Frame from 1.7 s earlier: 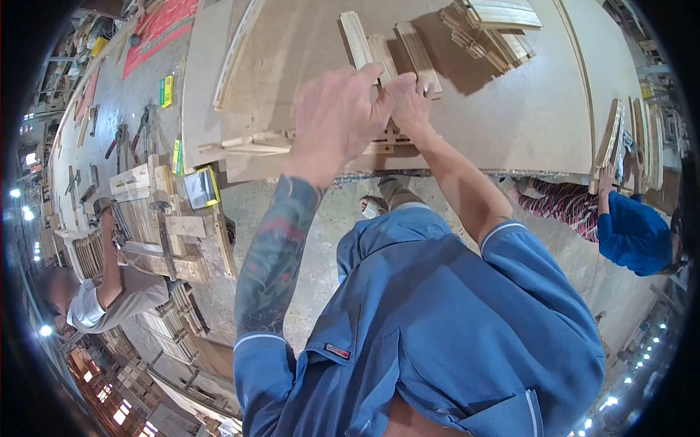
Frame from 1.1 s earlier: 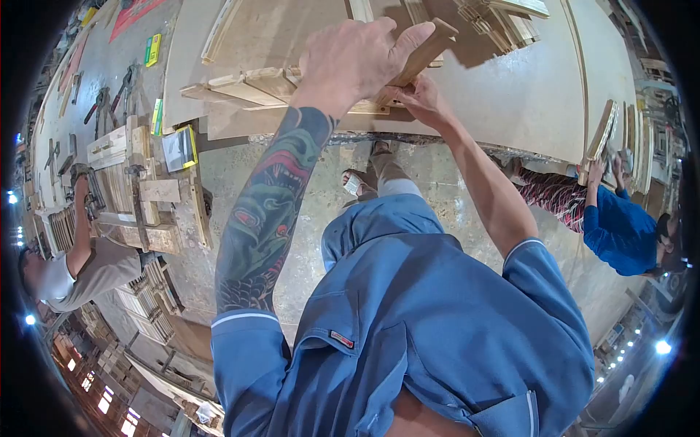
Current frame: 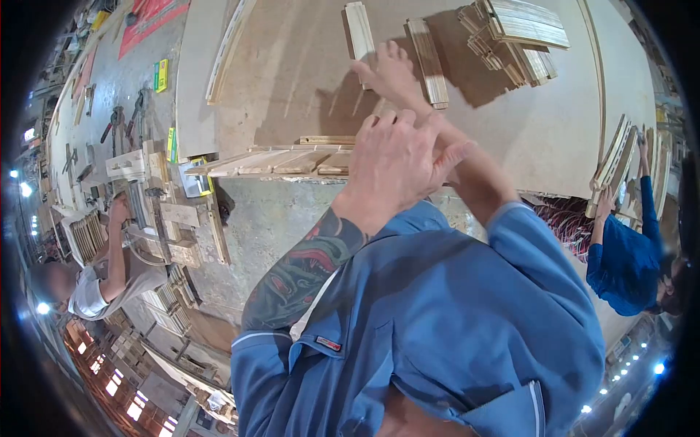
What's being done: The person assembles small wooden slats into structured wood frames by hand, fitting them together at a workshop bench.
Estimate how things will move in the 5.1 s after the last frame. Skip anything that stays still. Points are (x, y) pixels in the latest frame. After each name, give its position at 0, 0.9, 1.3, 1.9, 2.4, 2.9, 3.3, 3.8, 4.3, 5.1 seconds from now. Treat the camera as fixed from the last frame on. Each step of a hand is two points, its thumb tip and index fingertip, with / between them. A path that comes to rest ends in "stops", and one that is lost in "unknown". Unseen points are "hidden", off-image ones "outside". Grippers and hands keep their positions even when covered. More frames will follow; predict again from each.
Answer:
slotted rail with fitted slats: (301, 163) (284, 147) (313, 158) (301, 145) (309, 135) (302, 149) (306, 175) (272, 81) outside outside
short wooden slat: (377, 166) hidden hidden hidden hidden hidden (334, 182) (289, 56) hidden hidden
short wooden slat: (360, 33) (441, 158) hidden hidden hidden hidden (377, 183) (282, 34) hidden hidden
short wooden slat: (428, 62) (428, 62) (428, 62) (446, 68) (477, 143) (453, 166) (421, 183) (298, 20) hidden hidden
left hand: (467, 149)/(432, 120) (471, 149)/(441, 104) (489, 164)/(462, 137) (469, 127)/(456, 110) (481, 128)/(460, 105) (478, 123)/(452, 106) (234, 248)/(250, 204) (274, 101)/(296, 94) (226, 15)/(249, 10) (550, 161)/(543, 157)
right hand: (365, 67)/(384, 44) (413, 161)/(408, 153) (410, 153)/(407, 143) (438, 98)/(440, 95) (435, 158)/(433, 149) (431, 163)/(436, 160) (426, 149)/(412, 136) (403, 91)/(407, 70) (416, 114)/(425, 90) (554, 188)/(574, 203)

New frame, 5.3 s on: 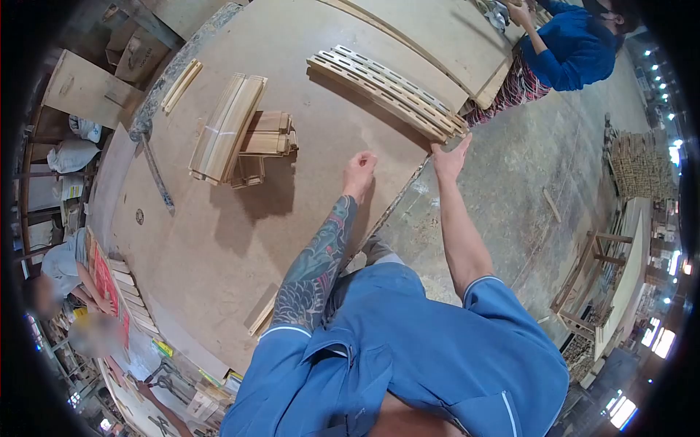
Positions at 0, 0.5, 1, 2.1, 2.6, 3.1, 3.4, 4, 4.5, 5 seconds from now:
long slotted wooden rail: (374, 98) (329, 97) (248, 304) (272, 325) stops
long slotted wooden rail: (381, 92) (338, 91) (241, 296) (158, 276) stops
bundle of wooden slats: hidden hidden (218, 122) (218, 122) (215, 127) (212, 292) (204, 274) (192, 297) hidden hidden
bundle of wooden slats: hidden hidden (227, 137) (227, 137) (229, 129) (230, 251) (218, 243) (226, 233) hidden hidden
short wooden slat: hidden hidden hidden hidden hidden hidden hidden hidden (202, 302) (202, 317)
left hand: (375, 156)/(372, 155) (376, 129)/(345, 139) (267, 356)/(256, 345) (262, 342)/(249, 329) (201, 152)/(201, 159) (229, 309)/(227, 302) (223, 283)/(207, 288) (209, 296)/(204, 301) (206, 308)/(201, 307) (202, 326)/(196, 318)
right hand: (435, 144)/(474, 132) (378, 192)/(386, 176) (347, 263)/(348, 250) (291, 301)/(282, 293) (222, 159)/(229, 167) (252, 270)/(260, 253) (234, 265)/(237, 244) (238, 252)/(246, 234) (243, 246)/(251, 232) (224, 310)/(221, 280)

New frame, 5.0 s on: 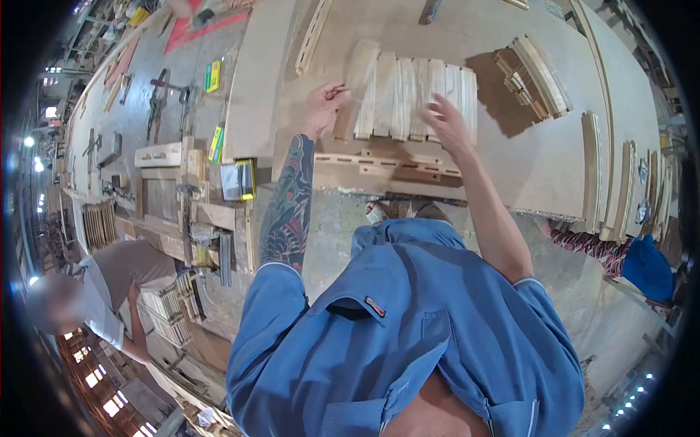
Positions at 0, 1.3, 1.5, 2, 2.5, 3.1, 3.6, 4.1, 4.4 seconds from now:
short wooden slat: (367, 101) (367, 101) (367, 101) (367, 101) (384, 120) hidden hidden hidden hidden
short wooden slat: (384, 96) (384, 96) (384, 96) (384, 96) (384, 96) (384, 96) (384, 96) (335, 87) (318, 93)
short wooden slat: (453, 93) (453, 93) (453, 93) (452, 100) (437, 104) stops
left hand: (347, 93)/(343, 84) (333, 122)/(325, 119) (334, 115)/(325, 103) (351, 99)/(341, 90) (312, 81)/(330, 86) (345, 112)/(347, 112) (339, 109)/(334, 109) (347, 123)/(341, 124) (342, 120)/(338, 117)
right hand: (420, 111)/(433, 97) (440, 107)/(467, 107) (444, 121)/(475, 118) (445, 123)/(464, 126) (351, 149)/(352, 140) (355, 168)/(341, 155) (354, 167)/(344, 149) (341, 125)/(336, 104) (352, 133)/(345, 108)

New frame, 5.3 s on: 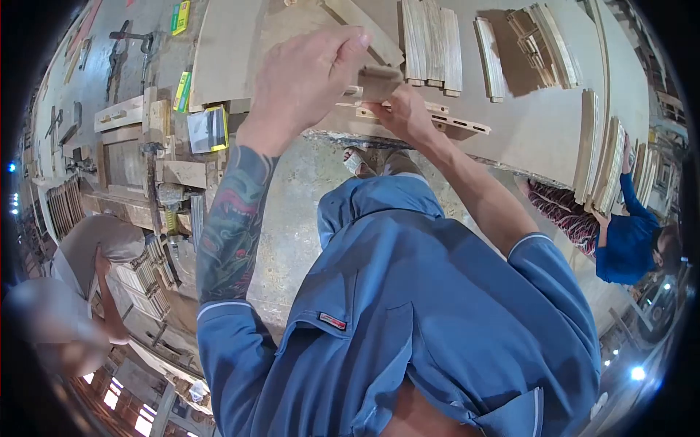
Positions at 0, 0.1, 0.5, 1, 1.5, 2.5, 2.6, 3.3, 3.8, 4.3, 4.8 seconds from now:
short wooden slat: (366, 29) (366, 29) (371, 9) (415, 59) (472, 60) (479, 58) stops
short wooden slat: (433, 43) (433, 43) (433, 43) (433, 43) (433, 43) (426, 73) (403, 85) hidden hidden hidden hidden
short wooden slat: (451, 51) (451, 51) (451, 51) (451, 51) (451, 51) (451, 51) (451, 51) (454, 38) (444, 41) (469, 73) (421, 101)
left hand: (364, 43)/(356, 36) (383, 36)/(370, 31) (416, 52)/(388, 37) (411, 53)/(377, 42) (411, 53)/(375, 42) (407, 48)/(375, 36) (406, 48)/(377, 36) (475, 76)/(440, 58) (481, 81)/(436, 62) (457, 48)/(434, 42) (485, 55)/(461, 43)
right hand: (370, 106)/(367, 98) (369, 107)/(369, 98) (378, 73)/(390, 40) (393, 57)/(403, 61) (469, 78)/(483, 71) (389, 99)/(391, 88) (386, 108)/(385, 95) (421, 73)/(449, 58) (433, 68)/(456, 70) (447, 86)/(444, 78) (415, 114)/(413, 97)

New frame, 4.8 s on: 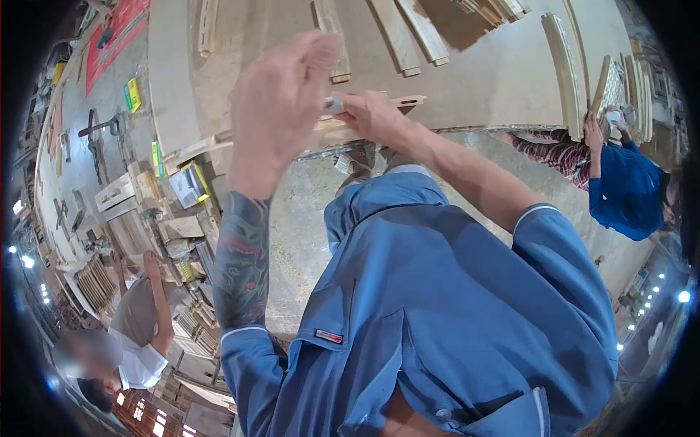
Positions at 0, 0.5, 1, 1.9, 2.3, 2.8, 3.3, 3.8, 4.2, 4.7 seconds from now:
short wooden slat: (396, 36) (385, 19) (380, 88) hidden hidden hidden hidden hidden hidden hidden
short wooden slat: (332, 38) (332, 38) (332, 38) (332, 38) (332, 38) (332, 38) (332, 38) (321, 30) (374, 52) (437, 88)
short wooden slat: (423, 31) (423, 31) (423, 31) (423, 31) (418, 21) (427, 48) hidden hidden hidden hidden
left hand: (331, 44)/(321, 40) (367, 43)/(346, 48) (366, 41)/(348, 49) (467, 49)/(435, 33) (441, 30)/(420, 23) (419, 40)/(389, 52) (480, 51)/(442, 39) (481, 66)/(440, 53) (476, 41)/(446, 36) (479, 50)/(455, 33)
right hand: (339, 117)/(330, 102) (396, 55)/(407, 40) (372, 106)/(365, 93) (375, 122)/(360, 106) (431, 44)/(443, 28) (402, 86)/(394, 73) (391, 111)/(385, 98) (318, 50)/(330, 22) (419, 49)/(414, 37) (424, 106)/(418, 95)

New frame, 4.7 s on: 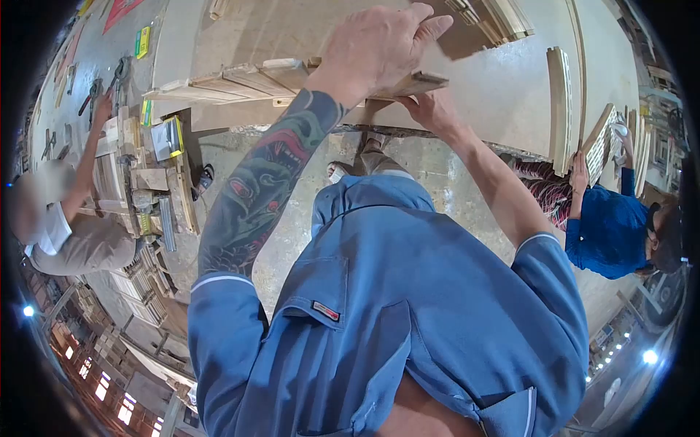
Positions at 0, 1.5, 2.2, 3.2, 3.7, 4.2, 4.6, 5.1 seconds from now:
long slotted wooden rail: (279, 74) (227, 0) outside outside outside outside hidden hidden
short wooden slat: hidden (197, 77) (167, 8) (167, 8) (167, 8) hidden hidden hidden
short wooden slat: hidden (216, 64) outside outside outside hidden hidden hidden
short wooden slat: hidden (233, 50) outside outside outside hidden hidden hidden
short wooden slat: hidden (294, 14) outside outside outside hidden hidden hidden
short wooden slat: (416, 84) outside outside outside outside hidden hidden hidden
short wooden slat: hidden (252, 37) outside outside outside hidden hidden hidden
short wooden slat: hidden (272, 25) outside outside outside hidden hidden hidden
short wooden slat: hidden (308, 2) outside outside outside hidden hidden hidden
long slotted wooden rail: (557, 109) (557, 109) (557, 109) (415, 80) outside (300, 81) (343, 50) (310, 37)
long slotted wooden rail: (565, 109) (565, 109) (565, 109) (413, 77) outside stops
left hand: (446, 30)/(430, 19) (252, 52)/(273, 53) (229, 4)/outside (397, 81)/(403, 64) (212, 19)/(198, 20) (280, 97)/(284, 86) (312, 77)/(314, 50) (516, 22)/(493, 23)
right hand: (400, 100)/(396, 88) (401, 83)/(414, 62) (394, 85)/(413, 63) (441, 114)/(438, 107) (349, 86)/(355, 78) (378, 100)/(372, 69) (400, 82)/(405, 64) (513, 19)/(511, 25)

